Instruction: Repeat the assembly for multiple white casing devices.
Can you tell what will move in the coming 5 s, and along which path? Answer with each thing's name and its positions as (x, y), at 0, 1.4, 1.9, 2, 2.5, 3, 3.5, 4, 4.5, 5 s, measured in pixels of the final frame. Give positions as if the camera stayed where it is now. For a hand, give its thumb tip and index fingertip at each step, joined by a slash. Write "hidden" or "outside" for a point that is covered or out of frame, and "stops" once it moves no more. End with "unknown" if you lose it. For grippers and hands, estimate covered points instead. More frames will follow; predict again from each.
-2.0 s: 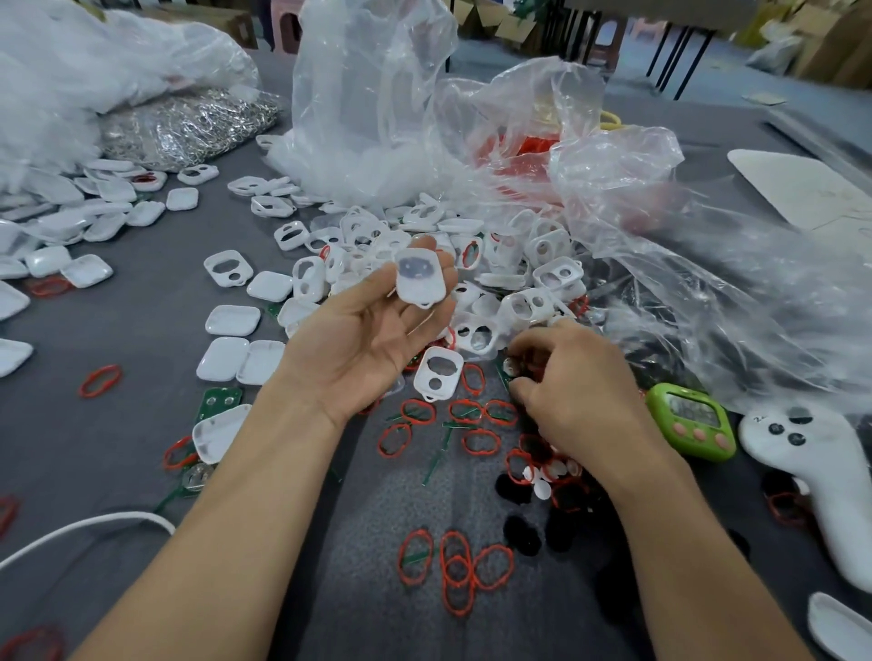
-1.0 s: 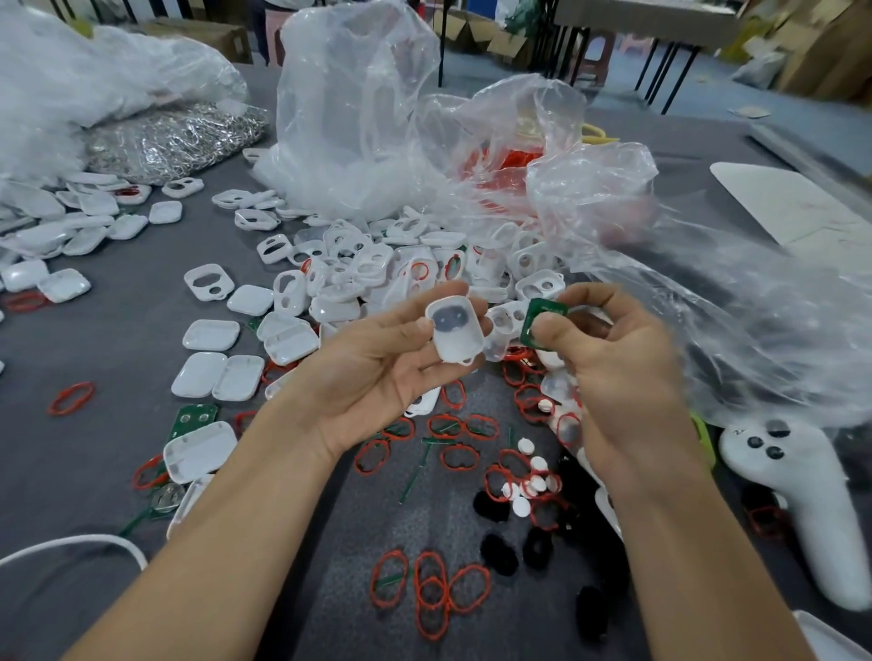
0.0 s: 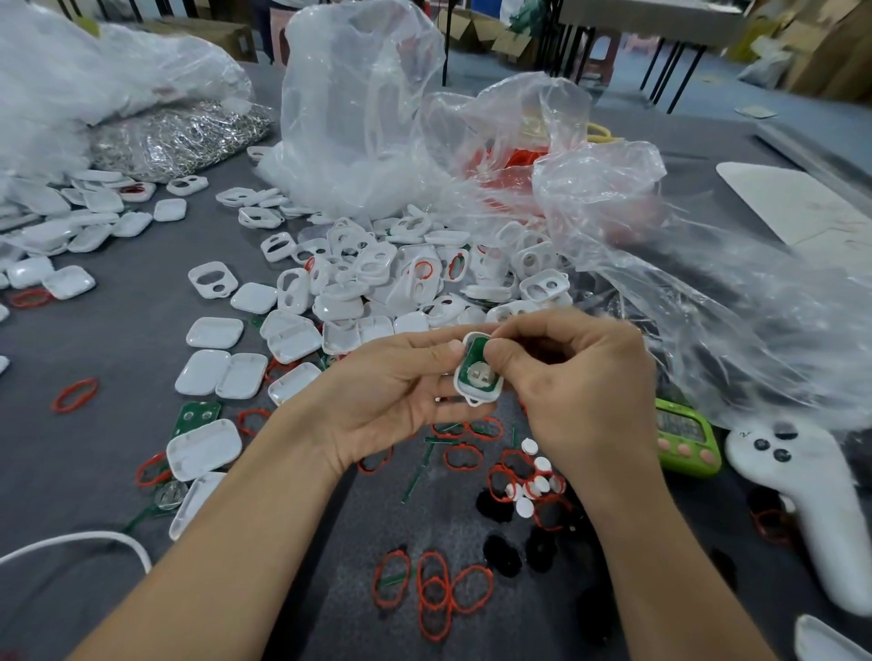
white casing front with black lens: (478, 369) (475, 370) (473, 376) (472, 377) (468, 377) (466, 369) (466, 367) (458, 364) (432, 345) (427, 345)
green circuit board: (478, 365) (475, 365) (473, 371) (473, 372) (468, 375) (468, 362) (467, 359) (460, 359) (434, 343) (427, 340)
left hand: (467, 350)/(505, 341) (485, 387)/(503, 349) (479, 387)/(502, 352) (477, 389)/(500, 353) (458, 375)/(496, 352) (460, 372)/(497, 348) (461, 369)/(497, 346) (462, 360)/(483, 343) (431, 344)/(451, 321) (427, 344)/(448, 324)
right hand: (484, 343)/(491, 342) (483, 340)/(481, 340) (476, 348)/(483, 348) (474, 347)/(479, 350) (470, 344)/(478, 339) (460, 376)/(458, 337) (464, 380)/(459, 340) (479, 355)/(478, 335) (558, 339)/(541, 295) (552, 343)/(548, 334)

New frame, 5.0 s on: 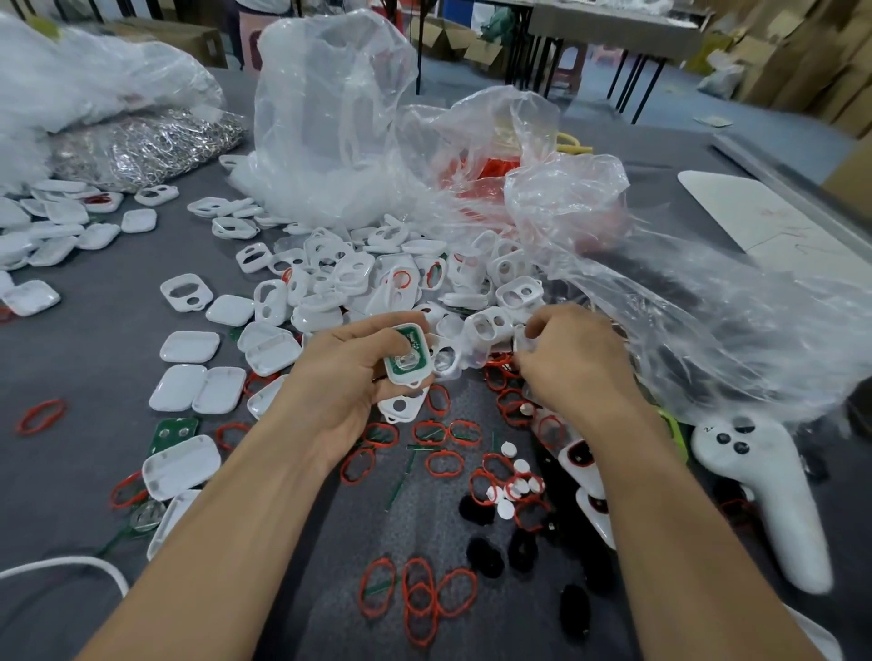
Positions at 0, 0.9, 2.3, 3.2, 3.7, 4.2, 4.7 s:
white casing front with black lens: (407, 354) (410, 356) (426, 375) (437, 370) (442, 379) (447, 386) (457, 369)
green circuit board: (407, 350) (412, 352) (424, 369) hidden hidden hidden hidden
white back cover: (523, 341) (507, 366) (451, 361) (439, 363) (443, 375) (447, 382) (457, 363)
left hand: (408, 353)/(427, 333) (411, 353)/(429, 332) (421, 350)/(457, 345) (436, 367)/(461, 338) (452, 357)/(460, 345) (455, 364)/(465, 352) (440, 357)/(454, 337)
right hand: (528, 349)/(525, 340) (517, 371)/(499, 344) (462, 355)/(444, 331) (440, 358)/(454, 357) (441, 364)/(440, 347) (445, 367)/(447, 350) (459, 376)/(445, 360)

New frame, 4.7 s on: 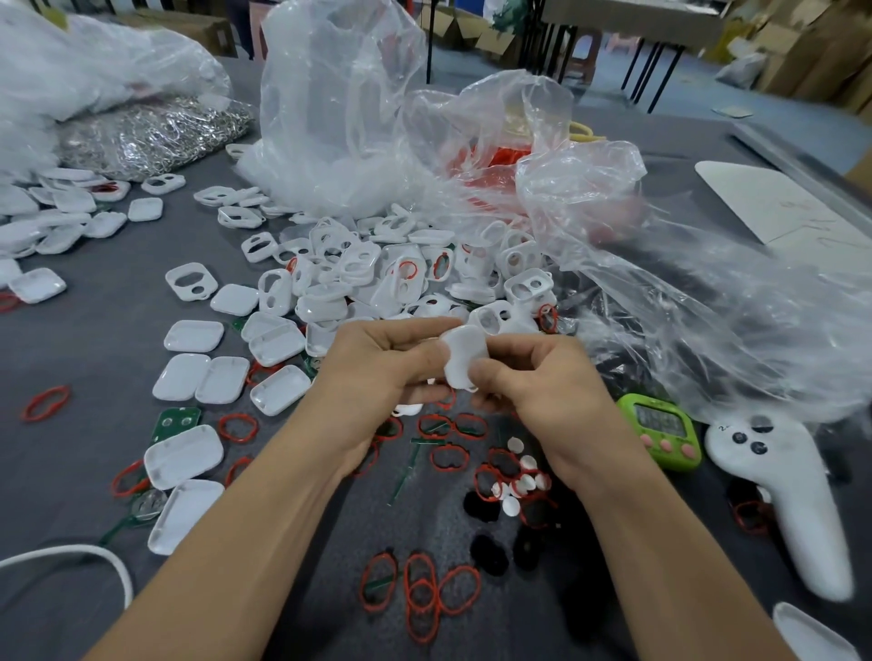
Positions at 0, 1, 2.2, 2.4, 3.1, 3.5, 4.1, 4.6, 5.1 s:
white casing front with black lens: (463, 361) (464, 358) (475, 362) (473, 363) (467, 358) (598, 460) hidden hidden hidden
left hand: (446, 348)/(460, 329) (446, 375)/(451, 363) (459, 346)/(474, 320) (462, 354)/(479, 323) (426, 339)/(459, 321) (439, 366)/(443, 318) (410, 364)/(413, 317) (362, 317)/(379, 296) (352, 332)/(367, 301)
right hand: (465, 369)/(451, 352) (468, 368)/(447, 354) (470, 358)/(453, 340) (468, 369)/(445, 346) (463, 382)/(446, 338) (603, 450)/(608, 458) (472, 339)/(438, 296) (438, 328)/(415, 291) (415, 336)/(403, 308)

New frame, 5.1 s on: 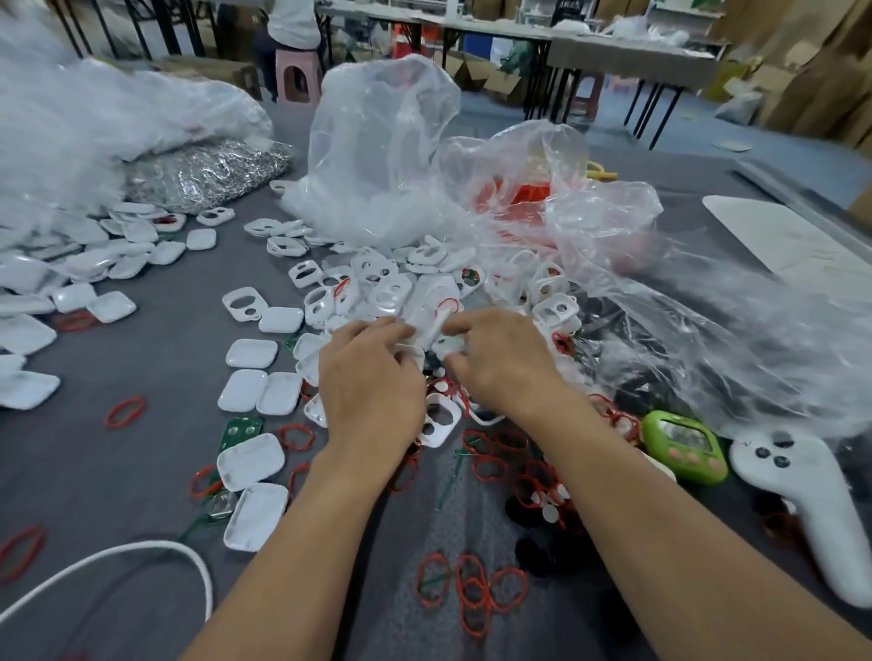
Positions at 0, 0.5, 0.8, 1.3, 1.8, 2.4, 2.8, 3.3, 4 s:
white casing front with two holes: (436, 327) (473, 321) (461, 364) (465, 372) (476, 368) (468, 352) (469, 351) (498, 364) (482, 366)
red oval ring: hidden hidden hidden (506, 378) (507, 367) (492, 366) (525, 350) (522, 349) (497, 364)
left hand: (397, 350)/(409, 323) (487, 337)/(479, 286) (456, 353)/(471, 349) (467, 361)/(475, 357) (476, 366)/(481, 351) (480, 356)/(483, 361) (462, 331)/(496, 361) (503, 392)/(542, 348) (503, 378)/(516, 333)
right hand: (452, 355)/(439, 329) (488, 303)/(479, 306) (523, 366)/(509, 368) (513, 368)/(496, 358) (511, 352)/(515, 354) (485, 387)/(485, 367) (511, 363)/(519, 344) (507, 364)/(513, 349) (497, 366)/(501, 347)

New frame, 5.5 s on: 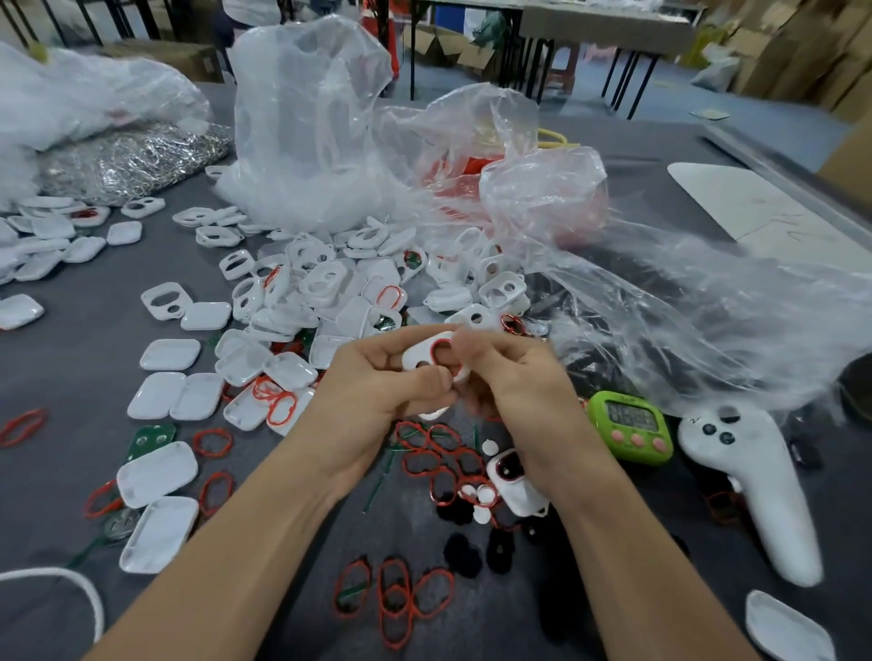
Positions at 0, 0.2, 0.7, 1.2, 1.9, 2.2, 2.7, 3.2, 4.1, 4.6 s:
white casing front with two holes: (435, 356) (425, 371) (430, 340) (440, 352) (434, 344) (439, 350) (450, 356) (441, 357) (421, 382) (437, 365)
red oval ring: (444, 352) (433, 371) (442, 335) (457, 353) (455, 349) (460, 350) (469, 353) (457, 354) (433, 374) (452, 363)
left hand: (453, 384)/(461, 338) (443, 404)/(463, 352) (441, 346)/(448, 312) (456, 359)/(466, 324) (451, 348)/(454, 298) (453, 353)/(469, 301) (463, 352)/(458, 301) (459, 362)/(462, 325) (429, 409)/(451, 373) (447, 370)/(470, 341)
right hand: (446, 322)/(432, 364) (437, 353)/(421, 355) (456, 344)/(461, 328) (461, 340)/(465, 342) (461, 346)/(458, 353) (466, 343)/(464, 345) (473, 345)/(467, 351) (466, 348)/(460, 351) (436, 387)/(430, 335) (461, 359)/(440, 330)

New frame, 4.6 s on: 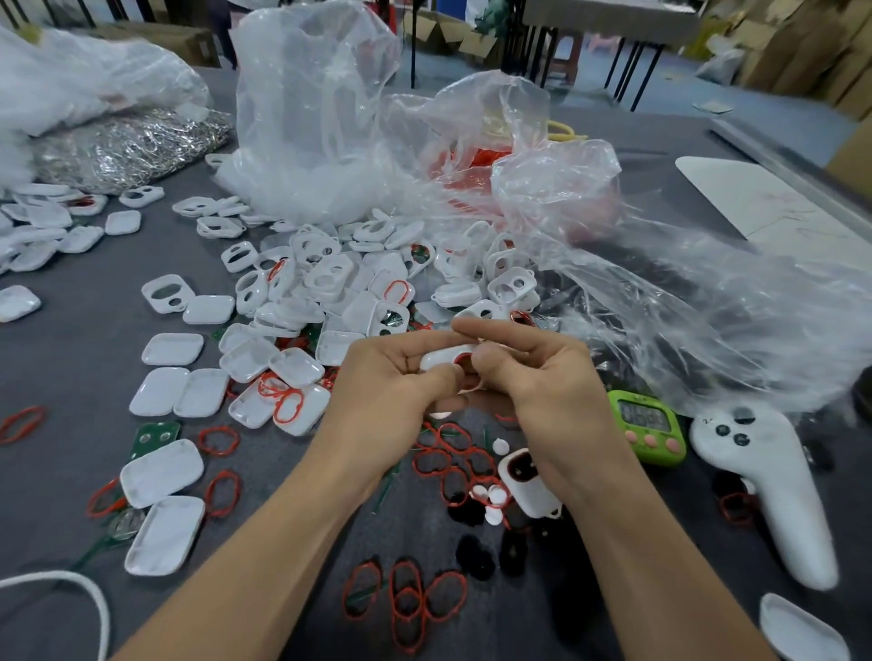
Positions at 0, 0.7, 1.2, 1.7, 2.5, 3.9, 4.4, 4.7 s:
white casing front with two holes: (450, 364) (452, 363) (432, 344) (396, 346) (427, 358) (441, 360) (446, 369) (452, 379)
red oval ring: (465, 361) (441, 342) (426, 329) (428, 337) (431, 350) hidden hidden hidden
black oval lens: (466, 511) (466, 511) (466, 511) (464, 513) (473, 366) (452, 361) (449, 366) (450, 378)
left hand: (458, 369)/(484, 339) (474, 376)/(485, 308) (424, 340)/(433, 328) (408, 335)/(430, 320) (424, 374)/(442, 334) (439, 383)/(469, 338) (448, 382)/(469, 359) (447, 395)/(470, 382)
right hand: (473, 358)/(453, 328) (463, 348)/(464, 327) (460, 357)/(474, 375) (469, 549)/(452, 514) (475, 381)/(477, 317) (455, 355)/(458, 348) (450, 366)/(466, 365) (450, 387)/(463, 380)

